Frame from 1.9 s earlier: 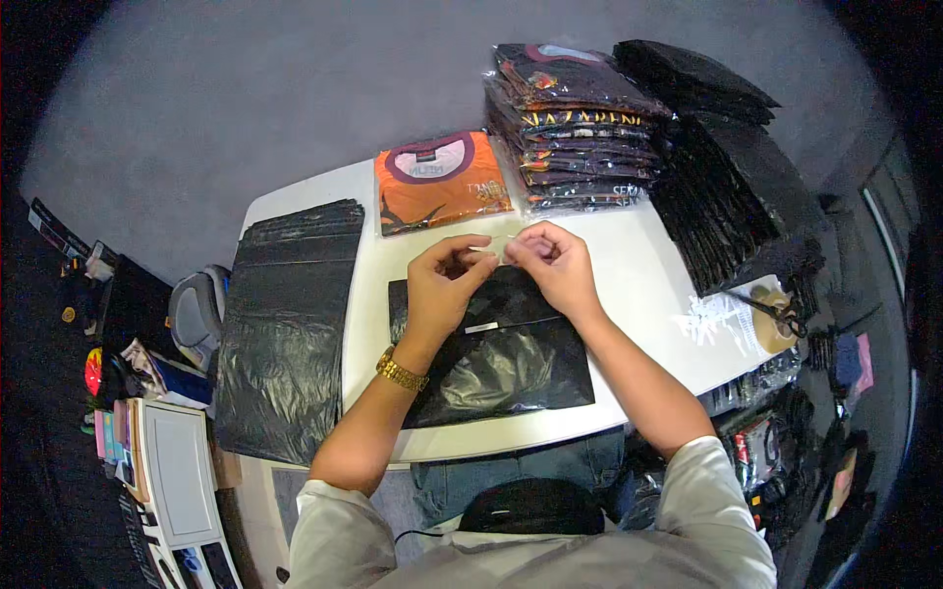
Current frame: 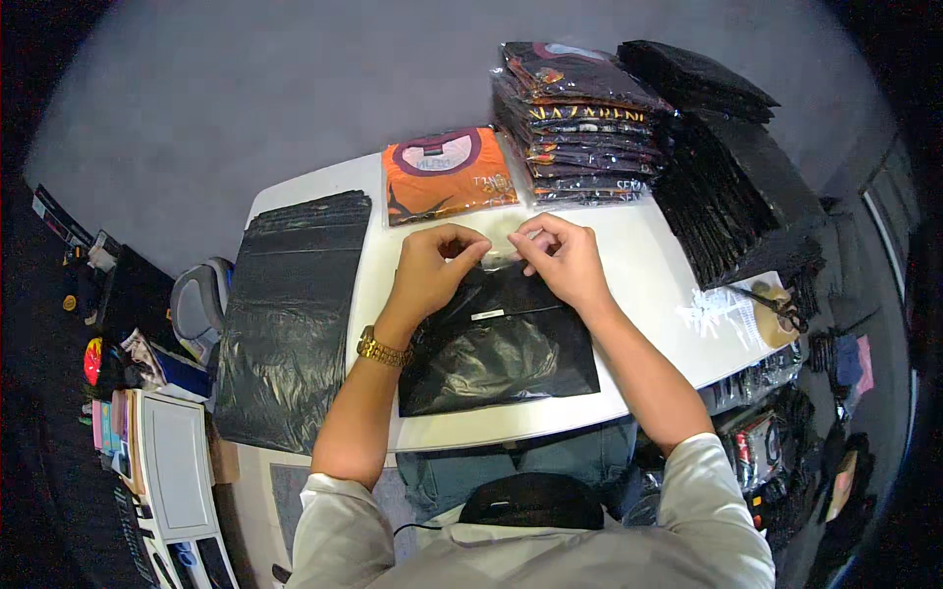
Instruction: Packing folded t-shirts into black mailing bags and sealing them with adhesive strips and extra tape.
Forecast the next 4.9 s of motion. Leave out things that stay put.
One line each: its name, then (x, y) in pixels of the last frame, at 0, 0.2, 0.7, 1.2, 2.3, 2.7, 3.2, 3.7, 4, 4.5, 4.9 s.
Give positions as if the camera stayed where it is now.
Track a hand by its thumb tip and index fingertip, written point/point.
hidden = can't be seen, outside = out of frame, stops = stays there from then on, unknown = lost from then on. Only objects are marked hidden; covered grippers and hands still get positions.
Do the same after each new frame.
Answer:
piece of clear tape: (500, 253) (501, 251) (496, 246) (487, 269) (491, 293) (490, 302) (490, 308) stops
left hand: (485, 246)/(481, 245) (485, 246)/(480, 245) (472, 239)/(467, 239) (472, 260)/(470, 259) (476, 280)/(471, 275) (474, 296)/(472, 289) (475, 304)/(473, 294) stops
right hand: (515, 240)/(519, 241) (518, 238)/(522, 239) (524, 250)/(528, 237) (510, 283)/(510, 270) (516, 313)/(512, 304) (515, 322)/(511, 314) stops

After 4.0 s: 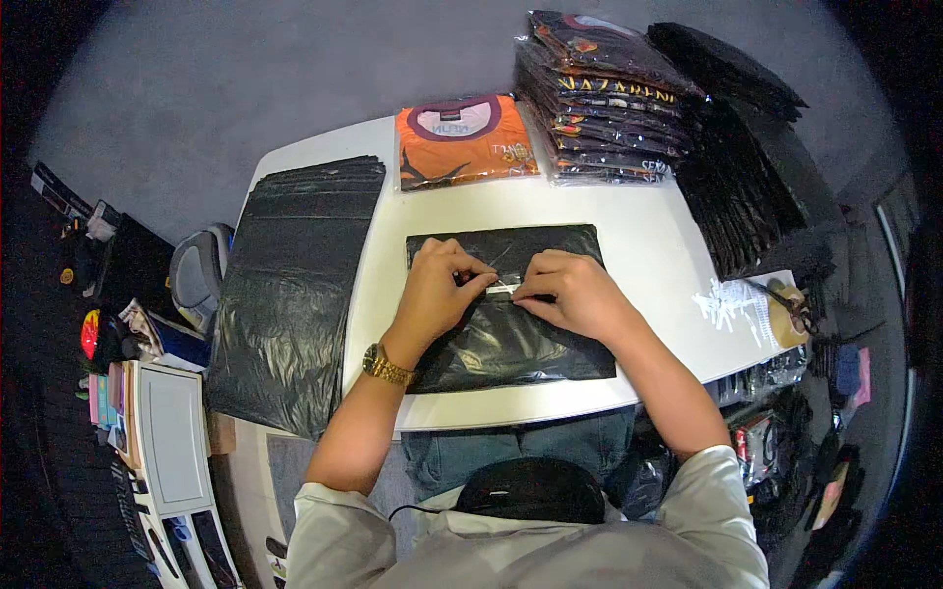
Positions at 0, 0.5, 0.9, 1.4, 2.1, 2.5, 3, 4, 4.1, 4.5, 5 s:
stack of empty black mailing bags: (295, 292) (295, 292) (295, 292) (295, 292) (295, 292) (295, 292) (295, 292) (285, 302) stops
left hand: (489, 279)/(487, 272) (491, 280)/(486, 272) (491, 280)/(487, 272) (483, 275)/(484, 258) (505, 335)/(498, 293) (515, 325)/(498, 280) (538, 314)/(511, 270) (325, 405)/(322, 393) (327, 401)/(324, 389) (337, 404)/(332, 389) (368, 383)/(370, 372)
right hand: (528, 304)/(524, 295) (527, 306)/(524, 296) (527, 304)/(525, 295) (529, 309)/(527, 301) (527, 299)/(516, 274) (529, 294)/(516, 277) (546, 262)/(534, 241) (355, 261)/(371, 230) (357, 254)/(371, 225) (364, 227)/(374, 203) (450, 249)/(448, 206)

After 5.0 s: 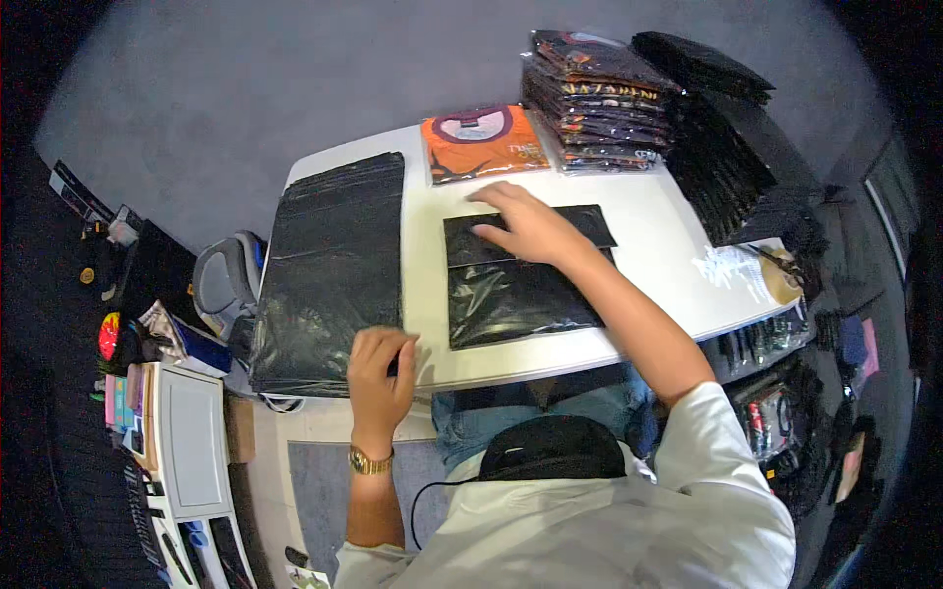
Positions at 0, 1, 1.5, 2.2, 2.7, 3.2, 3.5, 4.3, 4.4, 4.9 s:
filled black mailing bag: (530, 275) (519, 272) (523, 271) (510, 278) (517, 271) (536, 281) stops
left hand: (413, 344)/(414, 334) (447, 254)/(428, 269) (459, 230)/(441, 249) (592, 195)/(576, 216) (451, 293)/(435, 272) (448, 288)/(446, 279) (484, 289)/(477, 261) (519, 247)/(497, 217) (502, 243)/(479, 215) (542, 290)/(521, 245)
right hand: (478, 231)/(474, 196) (580, 259)/(588, 226) (587, 252)/(597, 226) (609, 230)/(599, 218) (578, 249)/(588, 259) (604, 264)/(614, 278) (586, 268)/(596, 247) (540, 250)/(556, 215) (545, 249)/(562, 213) (533, 289)/(549, 243)

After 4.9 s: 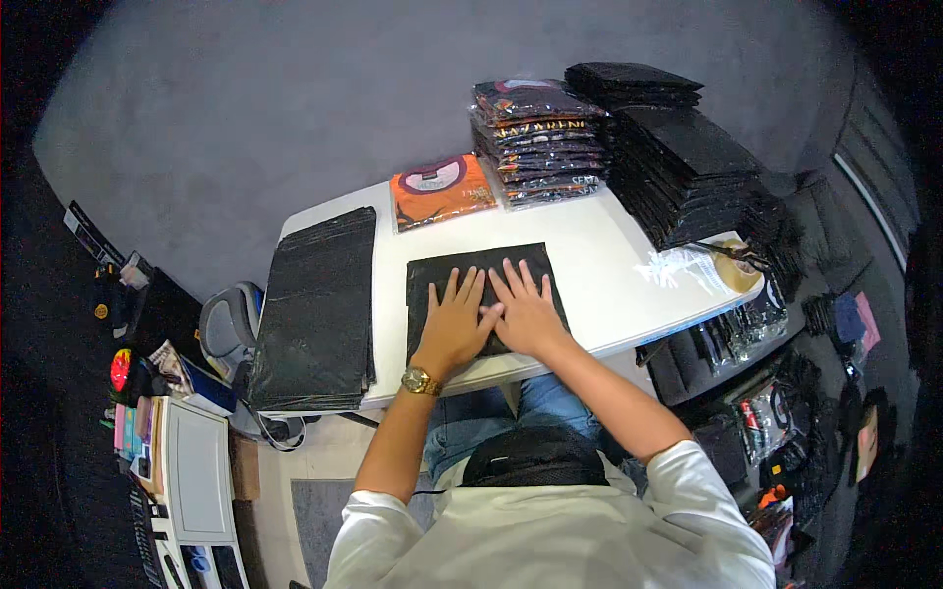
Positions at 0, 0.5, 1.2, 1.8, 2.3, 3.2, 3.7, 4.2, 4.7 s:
filled black mailing bag: (483, 302) (483, 302) (483, 302) (483, 302) (482, 303) (488, 282) (514, 300) (533, 275) (674, 137)
left hand: (492, 308)/(473, 272) (447, 300)/(422, 274) (438, 281)/(418, 258) (444, 326)/(419, 298) (412, 284)/(388, 292) (419, 277)/(415, 291) (454, 277)/(466, 285) (449, 262)/(469, 272) (599, 95)/(616, 101)
right hand: (487, 309)/(500, 268) (507, 308)/(520, 269) (516, 280)/(532, 249) (522, 328)/(529, 290) (540, 262)/(549, 267) (551, 231)/(547, 236) (577, 252)/(573, 251) (593, 246)/(577, 250) (722, 109)/(712, 107)

